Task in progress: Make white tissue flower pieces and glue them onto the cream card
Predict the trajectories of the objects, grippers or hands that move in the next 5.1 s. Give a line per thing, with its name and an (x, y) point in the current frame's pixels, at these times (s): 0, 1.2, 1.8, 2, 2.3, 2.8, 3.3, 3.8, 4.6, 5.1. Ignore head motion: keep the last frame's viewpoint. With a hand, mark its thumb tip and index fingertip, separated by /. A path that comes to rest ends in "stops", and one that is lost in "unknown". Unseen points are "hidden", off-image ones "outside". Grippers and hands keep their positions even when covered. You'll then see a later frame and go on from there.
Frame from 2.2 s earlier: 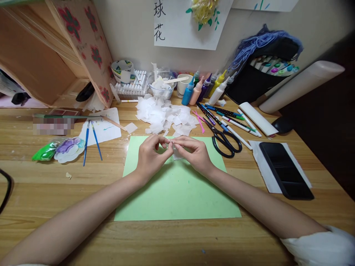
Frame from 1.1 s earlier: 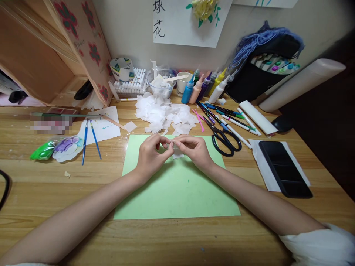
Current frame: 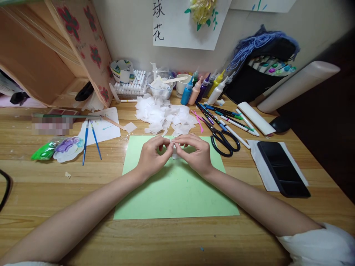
thin white tissue piece: (173, 146) (171, 143) (173, 145) (173, 144) (177, 135) hidden hidden hidden hidden hidden
small white tissue square: (176, 154) (176, 154) (176, 154) (176, 154) (176, 154) (176, 154) (175, 147) (172, 140) stops
left hand: (172, 145)/(173, 148) (171, 145)/(169, 150) (166, 144)/(165, 150) (164, 144)/(162, 149) (162, 143)/(161, 148) (155, 131)/(155, 129) (153, 133)/(155, 130) (171, 142)/(170, 141) (170, 139)/(172, 141) (172, 141)/(171, 138)
right hand: (176, 145)/(172, 144) (174, 143)/(175, 141) (178, 137)/(181, 141) (180, 136)/(183, 141) (184, 133)/(186, 138) (183, 131)/(186, 122) (180, 150)/(179, 150) (176, 138)/(174, 143) stops

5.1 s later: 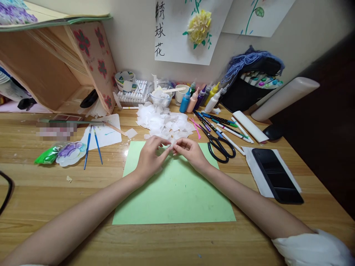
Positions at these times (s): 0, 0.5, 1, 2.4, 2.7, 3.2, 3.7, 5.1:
left hand: (171, 147)/(170, 144) (170, 147)/(174, 150) (171, 147)/(171, 149) (171, 149)/(171, 152) (161, 145)/(161, 151) (170, 149)/(169, 145) (170, 149)/(171, 150) (169, 148)/(170, 150)
right hand: (172, 146)/(174, 148) (172, 148)/(173, 147) (172, 148)/(172, 148) (173, 149)/(174, 150) (178, 143)/(182, 146) (178, 142)/(180, 146) (174, 147)/(173, 147) (172, 149)/(174, 152)

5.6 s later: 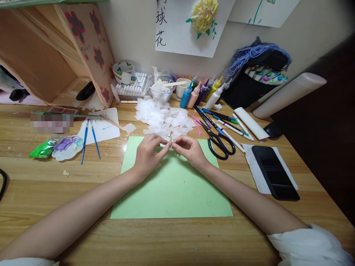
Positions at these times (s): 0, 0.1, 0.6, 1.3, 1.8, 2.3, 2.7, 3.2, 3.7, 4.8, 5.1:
small white tissue square: (171, 145) (170, 142) (171, 140) (171, 142) (173, 144) (169, 140) (165, 143) (165, 143) (170, 141) (178, 135) hidden
left hand: (170, 144)/(168, 146) (169, 142)/(166, 146) (170, 144)/(172, 142) (170, 145)/(171, 145) (172, 147)/(174, 145) (158, 135)/(159, 140) (150, 131)/(149, 127) (156, 134)/(155, 134) (166, 142)/(163, 148) (158, 139)/(157, 144) (149, 133)/(148, 129)
right hand: (172, 145)/(173, 147) (172, 144)/(172, 145) (173, 143)/(171, 143) (171, 146)/(171, 145) (172, 145)/(173, 146) (177, 138)/(180, 140) (186, 130)/(187, 128) (172, 144)/(172, 146) (176, 141)/(175, 142) (184, 133)/(184, 137) (171, 149)/(170, 144)

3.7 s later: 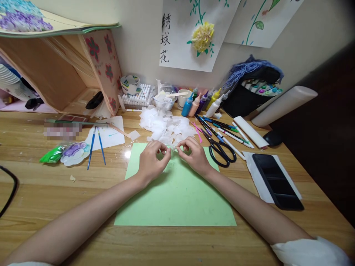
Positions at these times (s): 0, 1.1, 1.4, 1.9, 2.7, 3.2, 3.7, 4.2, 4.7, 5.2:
small white tissue square: (173, 148) (180, 142) hidden hidden hidden hidden hidden hidden hidden hidden
small white tissue square: (159, 170) (159, 170) (159, 170) (159, 170) (173, 148) (175, 146) (175, 148) stops
left hand: (169, 149)/(166, 155) (161, 146)/(160, 151) (153, 140)/(152, 136) (151, 140)/(153, 137) (174, 149)/(176, 146) (173, 147)/(174, 148) (173, 147)/(170, 149) (173, 150)/(175, 150) (173, 149)/(174, 152) (175, 152)/(176, 152)
right hand: (178, 148)/(178, 149) (187, 140)/(186, 144) (174, 156)/(173, 151) (165, 168)/(163, 164) (176, 148)/(178, 153) (177, 147)/(179, 151) (175, 150)/(178, 152) stops

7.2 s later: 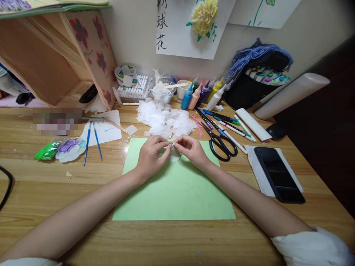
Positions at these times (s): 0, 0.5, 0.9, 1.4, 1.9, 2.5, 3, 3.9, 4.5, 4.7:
small white tissue square: (174, 157) (174, 157) (174, 157) (174, 157) (174, 157) (174, 157) (174, 157) (173, 157) (177, 148) (172, 142)
left hand: (171, 146)/(175, 145) (172, 147)/(175, 145) (172, 148)/(175, 145) (172, 148)/(175, 145) (173, 148)/(175, 145) (173, 148)/(175, 146) (162, 138)/(163, 144) (154, 138)/(156, 131) (172, 147)/(172, 145) (168, 142)/(166, 146)
right hand: (173, 144)/(175, 146) (174, 144)/(175, 146) (174, 143)/(176, 147) (174, 144)/(176, 147) (174, 144)/(176, 147) (174, 145)/(175, 147) (175, 144)/(179, 146) (176, 154)/(175, 156) (174, 146)/(173, 148) (174, 147)/(173, 144)

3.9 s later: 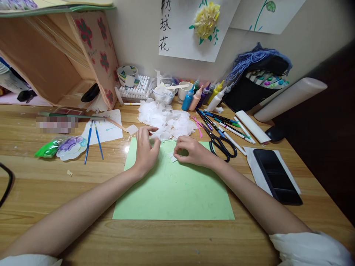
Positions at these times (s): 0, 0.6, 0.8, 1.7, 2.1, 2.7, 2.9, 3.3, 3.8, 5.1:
small white tissue square: (174, 157) (178, 148) (173, 142) (173, 142) (172, 142) (173, 143) (173, 143) (174, 145) (170, 139) hidden
left hand: (155, 138)/(157, 131) (173, 147)/(173, 145) (169, 142)/(167, 146) (172, 145)/(175, 145) (172, 145)/(175, 145) (172, 145)/(175, 146) (172, 145)/(175, 145) (175, 148)/(178, 145) (166, 138)/(167, 142) (157, 134)/(148, 121)
right hand: (177, 155)/(176, 157) (175, 146)/(174, 148) (175, 148)/(174, 144) (175, 144)/(174, 145) (174, 145)/(174, 145) (173, 145)/(174, 145) (173, 145)/(173, 145) (173, 146)/(175, 146) (175, 143)/(178, 145) (182, 134)/(187, 121)

